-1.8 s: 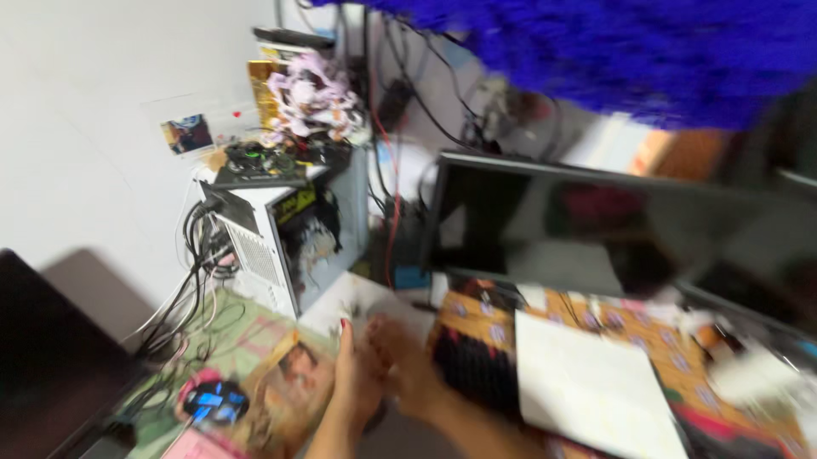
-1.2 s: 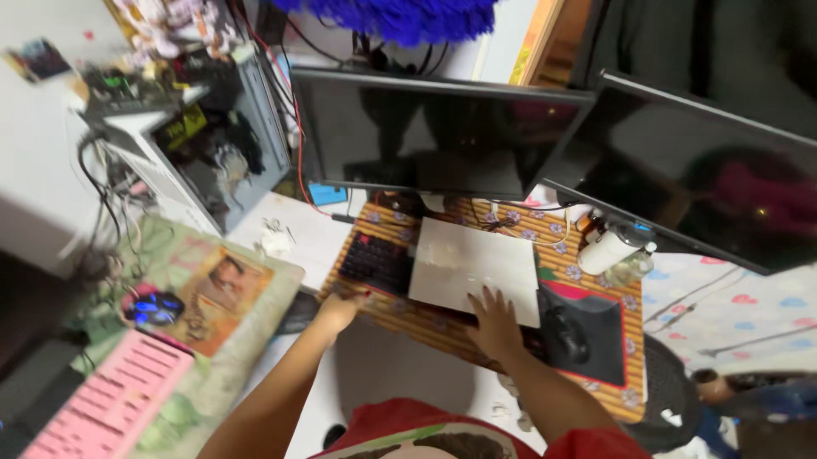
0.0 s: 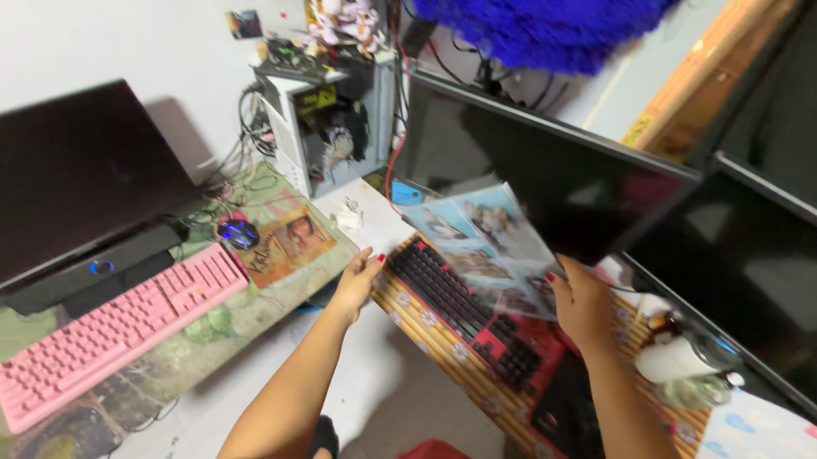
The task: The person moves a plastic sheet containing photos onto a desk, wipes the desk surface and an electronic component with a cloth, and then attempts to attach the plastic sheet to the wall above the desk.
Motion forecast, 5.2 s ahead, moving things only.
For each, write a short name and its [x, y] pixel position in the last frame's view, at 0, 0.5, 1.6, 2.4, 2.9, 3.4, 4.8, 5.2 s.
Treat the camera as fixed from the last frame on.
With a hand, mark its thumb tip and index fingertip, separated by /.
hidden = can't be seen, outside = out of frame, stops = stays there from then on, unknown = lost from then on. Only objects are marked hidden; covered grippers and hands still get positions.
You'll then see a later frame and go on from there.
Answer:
plastic sheet with photo collage: [492, 249] [251, 167] outside outside [137, 26] [150, 38] [192, 24] [193, 25]
left hand: [379, 261]/[371, 249] [204, 154]/[211, 154] outside outside [98, 35]/[106, 33] [124, 37]/[131, 41] [205, 49]/[194, 41] [187, 54]/[211, 52]
right hand: [555, 274]/[555, 252] [365, 188]/[361, 173] outside outside [195, 3]/[195, 3] [202, 24]/[206, 30] [212, 58]/[207, 65] [194, 87]/[214, 63]

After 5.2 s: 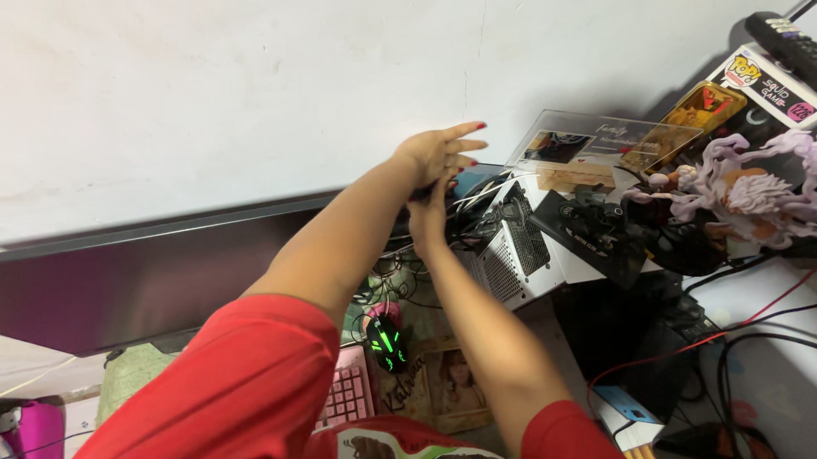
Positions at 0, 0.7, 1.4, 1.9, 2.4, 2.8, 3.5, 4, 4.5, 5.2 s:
plastic sheet with photo collage: [470, 191] [422, 197] [392, 207] [394, 207] [384, 194] [381, 203] [392, 218] [391, 222] [406, 220] [400, 225]
left hand: [425, 181]/[457, 179] [378, 178]/[403, 176] [324, 183]/[354, 183] [325, 189]/[351, 184] [303, 167]/[341, 129] [281, 161]/[294, 119] [296, 200]/[305, 193] [302, 189]/[318, 176] [290, 192]/[303, 177] [344, 183]/[339, 181]
right hand: [406, 198]/[444, 169] [444, 176]/[472, 174] [404, 182]/[432, 178] [433, 160]/[477, 164] [421, 146]/[474, 153] [425, 144]/[469, 140] [414, 162]/[449, 141] [388, 189]/[382, 180] [411, 185]/[406, 179] [412, 182]/[404, 179]

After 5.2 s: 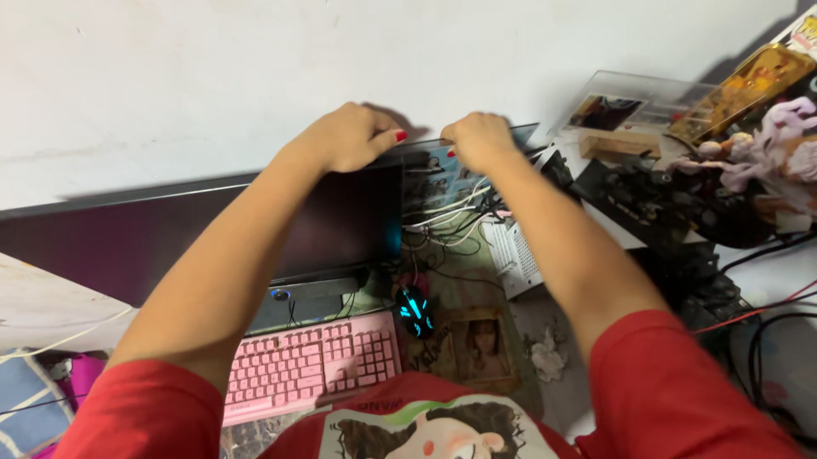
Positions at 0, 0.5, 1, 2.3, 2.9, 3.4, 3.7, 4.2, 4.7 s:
plastic sheet with photo collage: [444, 182] [443, 178] [442, 176] [453, 181] [453, 179] [458, 184] stops
left hand: [401, 136]/[394, 137] [398, 133]/[384, 139] [414, 130]/[378, 147] [393, 151]/[400, 136] [394, 137]/[410, 130] [393, 155]/[402, 144] [404, 153]/[413, 142] [399, 133]/[406, 132] [397, 149]/[406, 146]

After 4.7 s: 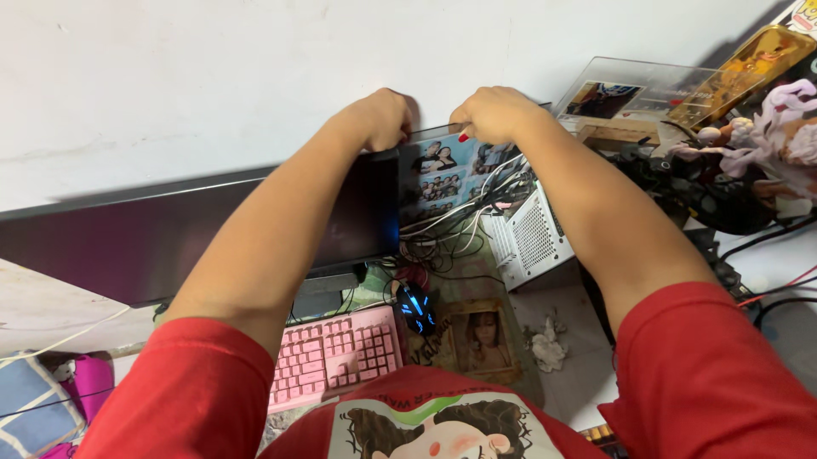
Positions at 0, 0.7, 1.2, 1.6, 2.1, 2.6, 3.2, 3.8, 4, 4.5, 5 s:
plastic sheet with photo collage: [460, 172] [465, 165] [463, 200] stops
crumpled white wiping cloth: [548, 346] [548, 346] [548, 346] [548, 346] [566, 357] [522, 336] [575, 376] [567, 385] [576, 383] [553, 356] [532, 411]
left hand: [395, 142]/[403, 139] [413, 120]/[408, 125] [501, 251]/[515, 241] [469, 351]/[475, 346] [456, 353]/[461, 346] [464, 374]/[471, 360] [481, 353]/[485, 352] [532, 361]/[533, 353] [543, 375]/[545, 372] [480, 357]/[482, 351] [465, 397]/[471, 396]
right hand: [466, 138]/[456, 133] [471, 133]/[470, 113] [559, 316]/[561, 320] [552, 363]/[566, 354] [584, 362]/[596, 362] [511, 351]/[522, 328] [581, 383]/[582, 363] [568, 397]/[565, 376] [567, 384]/[583, 370] [551, 354]/[547, 342] [541, 411]/[531, 385]

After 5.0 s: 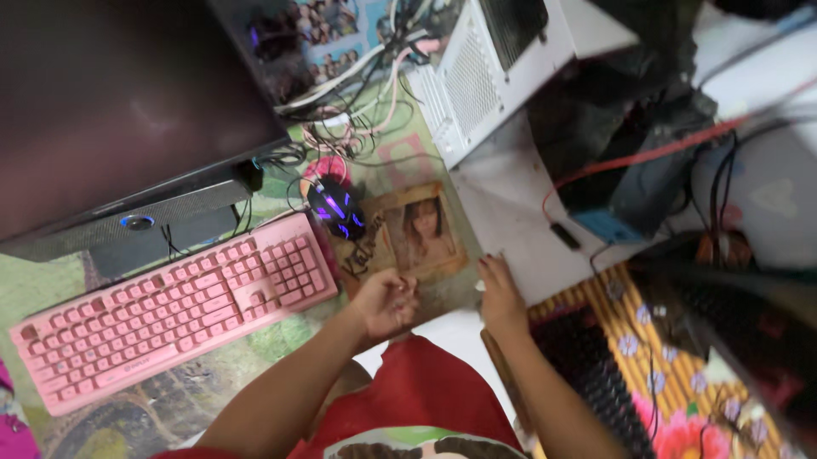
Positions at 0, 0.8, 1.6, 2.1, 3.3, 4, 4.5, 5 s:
crumpled white wiping cloth: [481, 286] [423, 376] [442, 420] hidden hidden hidden hidden hidden
black and red keyboard: [594, 376] [594, 376] [594, 376] [594, 376] [594, 376] [594, 376] [594, 376] outside
left hand: [401, 283]/[408, 282] [431, 336]/[428, 350] [460, 396]/[451, 396] [447, 401]/[443, 417] outside outside outside [583, 421]/[583, 388]
right hand: [491, 284]/[479, 258] [503, 284]/[532, 261] [492, 367]/[487, 349] [486, 373]/[492, 339] outside outside outside outside

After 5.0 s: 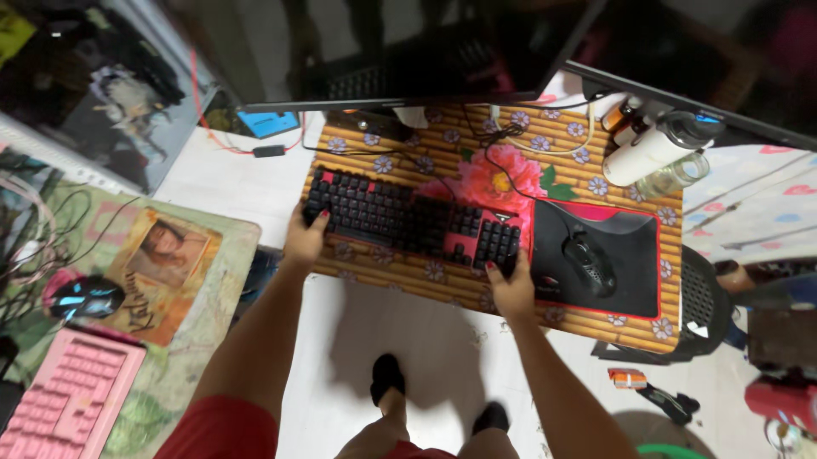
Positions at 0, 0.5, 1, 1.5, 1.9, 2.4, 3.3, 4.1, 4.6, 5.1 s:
black and red keyboard: [412, 223] [394, 218] stops
black mouse pad with red edge: [595, 258] [595, 258] [596, 250] [607, 253] [613, 250] [605, 244] [574, 224] hidden hidden hidden
left hand: [324, 214]/[312, 200] [392, 234]/[372, 214] [542, 306]/[533, 271] [550, 299]/[540, 259] [548, 280]/[541, 250] [546, 304]/[515, 282] [342, 341]/[320, 308] [358, 284]/[351, 276] [281, 299]/[236, 268] [128, 342]/[63, 324]
right hand: [493, 262]/[519, 245] [560, 274]/[588, 246] [600, 285]/[608, 250] [624, 272]/[637, 240] [628, 302]/[640, 267] [620, 290]/[614, 267] [382, 225]/[387, 192] [364, 121]/[374, 104] [216, 253]/[198, 279] [115, 254]/[134, 206]

